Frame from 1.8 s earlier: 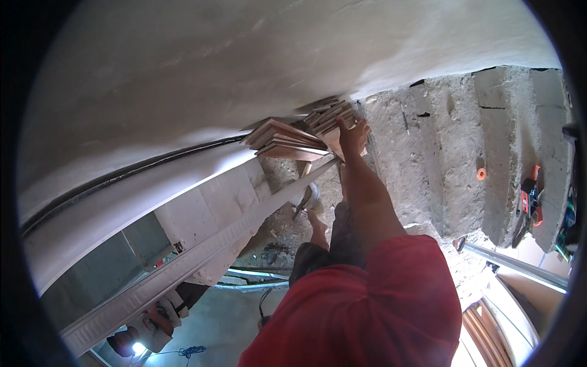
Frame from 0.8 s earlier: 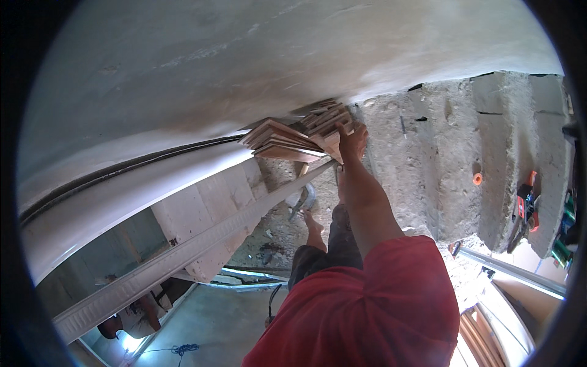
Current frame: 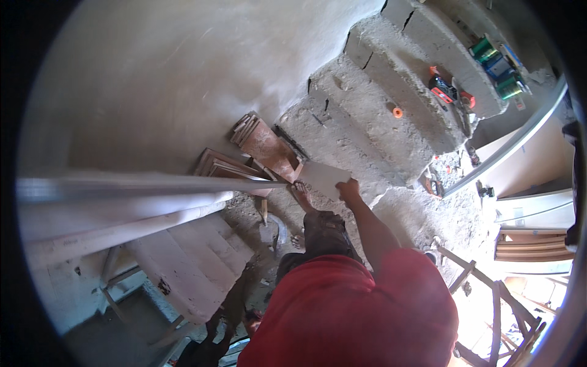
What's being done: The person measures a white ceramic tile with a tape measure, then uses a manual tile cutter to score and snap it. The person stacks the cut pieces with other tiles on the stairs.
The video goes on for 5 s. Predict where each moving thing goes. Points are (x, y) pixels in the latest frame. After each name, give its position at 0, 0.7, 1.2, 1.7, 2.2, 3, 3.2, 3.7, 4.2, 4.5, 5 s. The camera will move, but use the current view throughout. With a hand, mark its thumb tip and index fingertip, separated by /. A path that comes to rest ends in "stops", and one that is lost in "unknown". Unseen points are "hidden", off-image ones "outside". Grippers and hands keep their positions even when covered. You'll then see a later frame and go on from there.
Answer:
long white ceramic tile: (323, 178) (399, 228) (402, 200) (388, 171) (383, 167) (394, 155) stops
red and black tape measure: (252, 317) (341, 254) (394, 203) (396, 164) (400, 159) (416, 159) (412, 162) (422, 180) (423, 172) (410, 167) (388, 155)
left hand: (250, 308)/(254, 303) (336, 241)/(347, 230) (394, 189)/(398, 195) (398, 151)/(396, 157) (406, 150)/(401, 157) (427, 154)/(424, 153) (422, 156)/(419, 159) (430, 170)/(432, 170) (428, 162)/(426, 166) (419, 160)/(413, 165) (395, 161)/(385, 155)
right hand: (336, 184)/(338, 181) (442, 289)/(440, 271) (443, 251)/(444, 246) (431, 208)/(428, 204) (431, 199)/(428, 195) (430, 162)/(423, 162) (422, 160)/(415, 163) (430, 180)/(415, 177) (431, 164)/(428, 164) (420, 160)/(416, 169) (401, 162)/(402, 172)

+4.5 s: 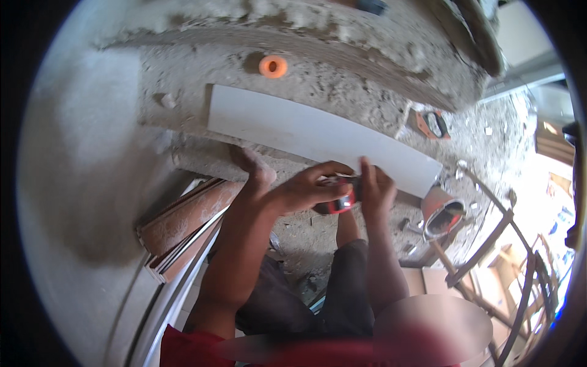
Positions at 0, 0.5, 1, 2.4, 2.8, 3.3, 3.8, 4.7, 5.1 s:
long white ceramic tile: (327, 135) (327, 135) (327, 135) (324, 129) (333, 120) stops
red and black tape measure: (338, 197) (279, 201) (161, 134) (188, 137) (196, 154) (205, 197) (252, 212) (280, 226) (228, 210)
left hand: (346, 191)/(349, 179) (290, 216)/(282, 185) (175, 132)/(172, 126) (205, 127)/(208, 117) (210, 138)/(210, 128) (212, 176)/(213, 179) (266, 193)/(265, 193) (309, 208)/(299, 206) (250, 195)/(248, 192)
right hand: (364, 157)/(361, 177) (313, 198)/(330, 200) (458, 183)/(452, 188) (437, 183)/(438, 179) (452, 158)/(449, 155) (451, 146)/(455, 144) (450, 154)/(451, 151) (460, 157)/(471, 161) (449, 153)/(461, 142)

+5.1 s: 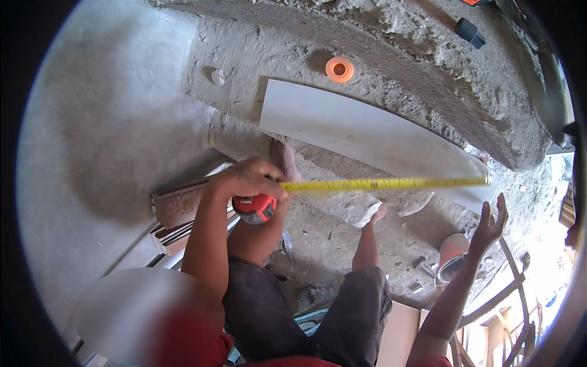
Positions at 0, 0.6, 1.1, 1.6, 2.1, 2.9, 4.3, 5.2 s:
red and black tape measure: (255, 206) (238, 149) (220, 137) (234, 137) (233, 138) (238, 138) (236, 133) (243, 142)
left hand: (282, 198)/(281, 193) (262, 139)/(266, 141) (242, 134)/(246, 131) (257, 131)/(256, 131) (252, 129)/(252, 129) (255, 128)/(255, 129) (255, 127)/(256, 126) (258, 130)/(260, 129)
right hand: (488, 205)/(501, 196) (446, 155)/(455, 137) (439, 185)/(441, 185) (441, 187)/(444, 185) (455, 202)/(457, 201) (455, 201)/(459, 201) (465, 210)/(465, 209) (492, 209)/(502, 211)

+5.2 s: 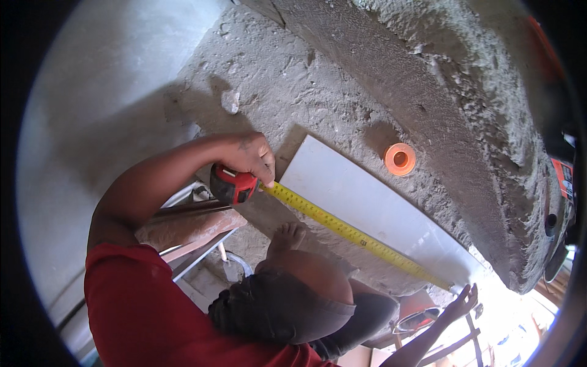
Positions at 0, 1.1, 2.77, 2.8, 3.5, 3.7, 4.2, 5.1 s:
right hand: (468, 287)/(475, 287) (467, 276)/(470, 282) (448, 285)/(450, 286) (448, 285)/(450, 287) (451, 287)/(452, 291) (450, 288)/(451, 292) stops

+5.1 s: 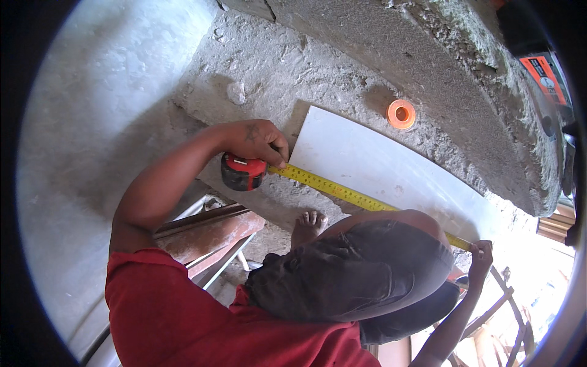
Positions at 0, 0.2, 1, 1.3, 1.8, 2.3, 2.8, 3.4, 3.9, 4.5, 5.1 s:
red and black tape measure: (243, 172) (243, 172) (246, 171) (246, 170) (246, 170) (246, 167) (245, 167) (244, 169) (241, 165) (282, 178) (284, 183)
left hand: (282, 167)/(281, 167) (281, 168)/(281, 167) (281, 167)/(282, 167) (281, 166)/(282, 167) (280, 166)/(282, 166) (282, 166)/(283, 166) (281, 164)/(282, 166) (280, 164)/(282, 166) (267, 160)/(264, 153) (274, 147)/(266, 148) (274, 152)/(273, 153)
right hand: (474, 245)/(475, 249) (473, 245)/(476, 248) (476, 246)/(476, 247) (473, 249)/(477, 244) (475, 248)/(477, 249) (476, 250)/(476, 247) (477, 249)/(477, 243) (477, 246)/(477, 245) (472, 245)/(474, 241) (471, 239)/(471, 237) (474, 236)/(474, 236)

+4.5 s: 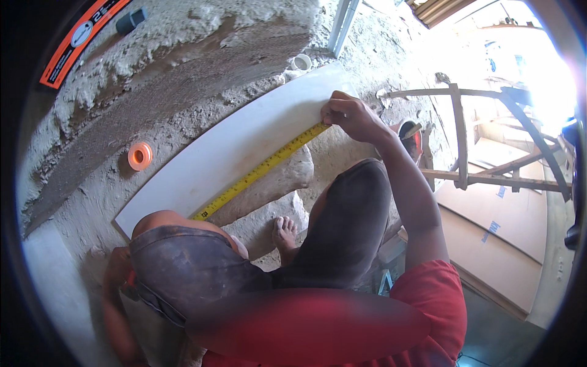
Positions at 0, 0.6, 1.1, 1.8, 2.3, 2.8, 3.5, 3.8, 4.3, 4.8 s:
red and black tape measure: (131, 283) (132, 285) (132, 285) (134, 285) (115, 250) (112, 238) (113, 239) (113, 239) (104, 248) (102, 249)
left hand: (137, 255)/(138, 258) (140, 258)/(143, 257) (137, 258)/(141, 257) (142, 262)/(143, 262) (124, 225)/(126, 224) (121, 219)/(123, 217) (121, 220)/(123, 216) (121, 220)/(124, 216) (118, 222)/(119, 220) (117, 222)/(118, 222)
right hand: (328, 120)/(327, 118) (325, 114)/(325, 114) (326, 118)/(326, 117) (324, 106)/(322, 103) (321, 74)/(320, 74) (318, 72)/(315, 71) (317, 71)/(316, 72) (316, 71)/(316, 73) (312, 75)/(311, 74) (306, 72)/(306, 72)

